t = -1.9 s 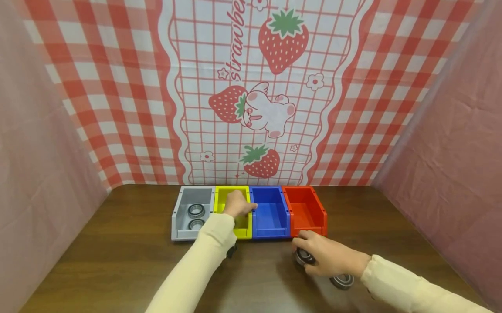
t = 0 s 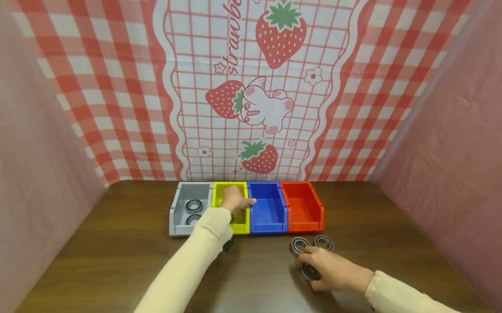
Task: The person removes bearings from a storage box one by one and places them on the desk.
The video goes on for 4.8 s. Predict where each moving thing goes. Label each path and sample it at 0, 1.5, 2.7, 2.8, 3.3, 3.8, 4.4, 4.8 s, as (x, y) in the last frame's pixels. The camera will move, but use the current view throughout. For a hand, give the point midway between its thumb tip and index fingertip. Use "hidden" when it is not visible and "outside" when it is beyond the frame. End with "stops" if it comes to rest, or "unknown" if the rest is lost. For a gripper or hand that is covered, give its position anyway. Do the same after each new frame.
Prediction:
steel ball bearing: hidden (224, 215) (224, 215) (224, 215) (224, 215) (224, 215) (230, 212) (234, 210)
left hand: (254, 200) (218, 200) (218, 198) (219, 199) (224, 191) (235, 212) (235, 214) (240, 214)
right hand: (309, 273) (287, 235) (253, 201) (253, 200) (253, 199) (253, 200) stops

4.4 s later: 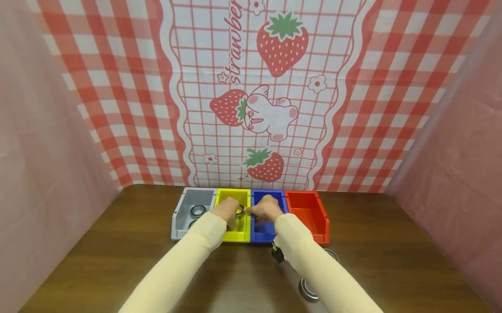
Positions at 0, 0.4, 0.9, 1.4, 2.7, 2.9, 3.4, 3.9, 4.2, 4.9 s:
steel ball bearing: (232, 218) (235, 216) (224, 230) (220, 252) (217, 259) stops
left hand: (237, 220) (241, 220) (233, 233) (227, 255) (237, 229) (242, 217) (247, 214) (247, 218) (247, 218) (248, 213)

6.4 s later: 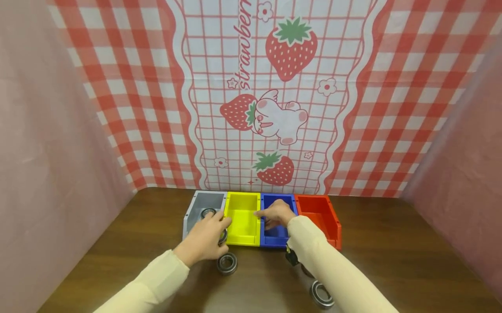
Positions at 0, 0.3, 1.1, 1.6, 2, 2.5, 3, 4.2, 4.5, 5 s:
steel ball bearing: (222, 235) (209, 249) (204, 260) stops
left hand: (233, 234) (220, 247) (215, 261) (215, 245) (219, 213) (213, 223) (215, 225) (218, 223) (220, 221) (216, 224)
right hand: (265, 216) (264, 215) (264, 214) (262, 209) (247, 201) (230, 208) stops

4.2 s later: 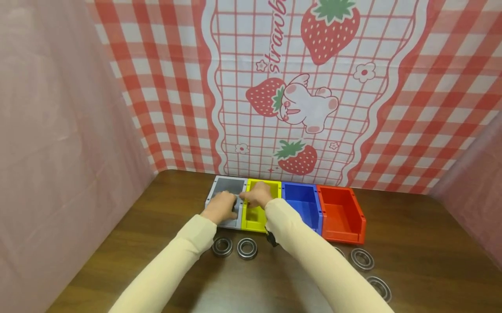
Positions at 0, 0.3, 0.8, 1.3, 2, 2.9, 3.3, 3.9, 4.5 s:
steel ball bearing: (233, 208) (233, 206) (228, 210) (220, 227) (223, 262) (220, 271) (216, 275) stops
left hand: (239, 211) (241, 210) (238, 212) (230, 230) (231, 264) (229, 273) (232, 242) (240, 201) (239, 203)

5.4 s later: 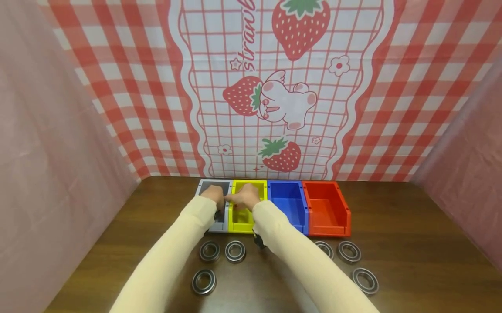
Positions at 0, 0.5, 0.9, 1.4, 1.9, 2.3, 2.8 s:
steel ball bearing: hidden hidden hidden (216, 219) (222, 244) (235, 264) hidden
left hand: (226, 209) (222, 205) (226, 206) (229, 216) (237, 240) (248, 261) unknown

